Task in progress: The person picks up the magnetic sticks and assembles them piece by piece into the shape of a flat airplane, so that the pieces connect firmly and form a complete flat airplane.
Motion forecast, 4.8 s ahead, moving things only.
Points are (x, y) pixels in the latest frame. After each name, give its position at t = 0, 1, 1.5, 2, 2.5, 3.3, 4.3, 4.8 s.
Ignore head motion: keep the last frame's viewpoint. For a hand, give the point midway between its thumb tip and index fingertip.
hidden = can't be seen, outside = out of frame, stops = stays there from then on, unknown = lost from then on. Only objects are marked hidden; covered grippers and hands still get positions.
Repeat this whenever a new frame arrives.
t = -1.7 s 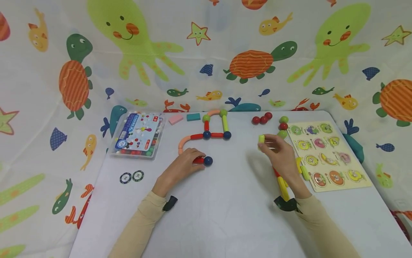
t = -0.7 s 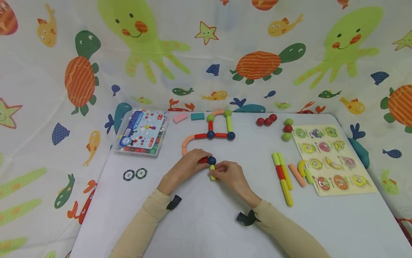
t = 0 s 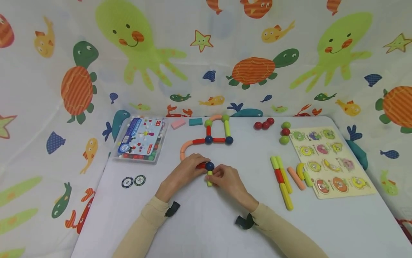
green magnetic ball: (284, 140) (284, 140) (285, 140) (285, 140) (264, 139) (217, 188) (212, 187) (211, 187)
left hand: (205, 167) (205, 180) (207, 183) (209, 183) (209, 182) stops
right hand: (206, 177) (289, 128) (283, 137) (283, 139) (261, 139) (214, 190) (208, 190) (207, 190)

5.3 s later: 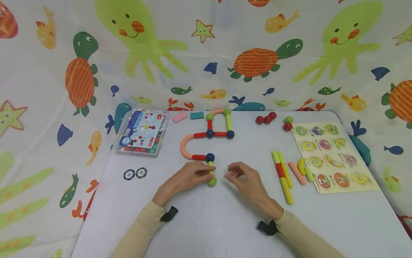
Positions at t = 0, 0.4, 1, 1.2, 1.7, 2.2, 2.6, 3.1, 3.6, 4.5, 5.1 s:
curved yellow magnetic stick: (301, 166) (301, 164) (302, 162) (301, 161) (298, 160) (288, 140) (233, 172) (219, 187) (219, 187) (223, 183) (225, 183)
right hand: (224, 174) (273, 150) (298, 164) (297, 163) (296, 162) (284, 141) (230, 175) (216, 191) (216, 190) (219, 186) (263, 135)

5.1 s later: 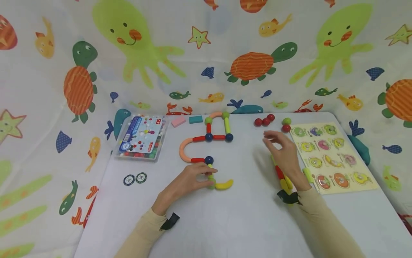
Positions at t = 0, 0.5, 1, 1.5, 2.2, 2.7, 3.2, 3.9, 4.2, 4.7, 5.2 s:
red magnetic ball: (286, 128) (286, 128) (286, 130) (286, 130) (260, 142) (238, 173) (235, 177) stops
left hand: (211, 180) (224, 188) (226, 192) (225, 193) (225, 192) (225, 190) (224, 189) (225, 188) (225, 186) (222, 181) (221, 179)
right hand: (262, 137) (288, 123) (284, 128) (285, 130) (257, 142) (235, 175) (232, 180) (231, 179) (234, 176) (286, 146) (296, 167)

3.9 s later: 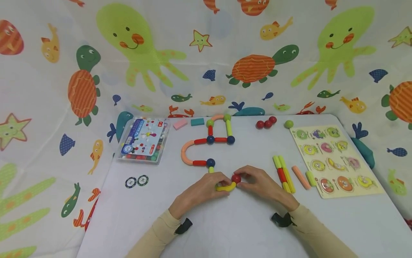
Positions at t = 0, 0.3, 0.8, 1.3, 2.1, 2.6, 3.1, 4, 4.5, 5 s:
straight peach magnetic stick: (301, 177) (301, 177) (301, 177) (301, 177) (295, 162) (249, 151) (237, 158) (236, 163) (235, 163) (237, 166)
left hand: (226, 191) (226, 189) (224, 183) (223, 182) (222, 180) (224, 181) (226, 182) (228, 184) (227, 179) (229, 167)
right hand: (233, 182) (236, 179) (288, 149) (298, 170) (290, 163) (246, 149) (234, 157) (233, 162) (235, 160) (284, 119)

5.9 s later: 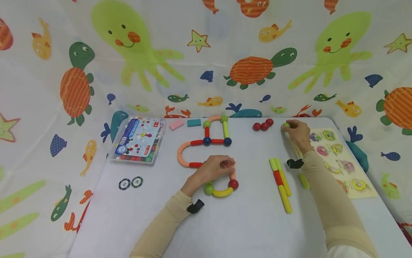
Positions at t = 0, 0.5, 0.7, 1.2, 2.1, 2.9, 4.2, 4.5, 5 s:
green magnetic ball: (286, 127) (286, 126) (284, 124) (247, 140) (231, 154) stops
short lime green magnetic stick: (305, 181) (305, 181) (305, 181) (305, 181) (305, 181) (305, 181) (304, 180) (305, 180) (292, 160)
left hand: (231, 169) (233, 170) (233, 170) (233, 171) (232, 171) (229, 170) (206, 157) (207, 160) (207, 164)
right hand: (283, 124) (284, 123) (282, 121) (245, 138) (228, 153) (228, 152) (301, 178) (302, 180) (288, 160)

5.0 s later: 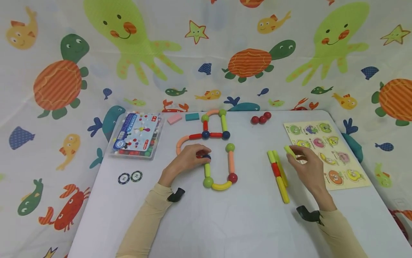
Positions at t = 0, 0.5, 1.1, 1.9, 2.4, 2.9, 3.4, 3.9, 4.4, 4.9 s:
red magnetic ball: (232, 178) (232, 178) (232, 178) (232, 178) (233, 187) stops
straight peach magnetic stick: (231, 162) (231, 162) (231, 162) (231, 163) (231, 171) stops
green magnetic ball: (230, 148) (230, 148) (230, 148) (230, 148) (230, 154) stops
short lime green magnetic stick: (290, 152) (226, 144) (216, 159) (217, 158) stops
right hand: (286, 152) (223, 147) (213, 161) (225, 146) (225, 153) (224, 156) (224, 156) (256, 140) (280, 163) (280, 168)

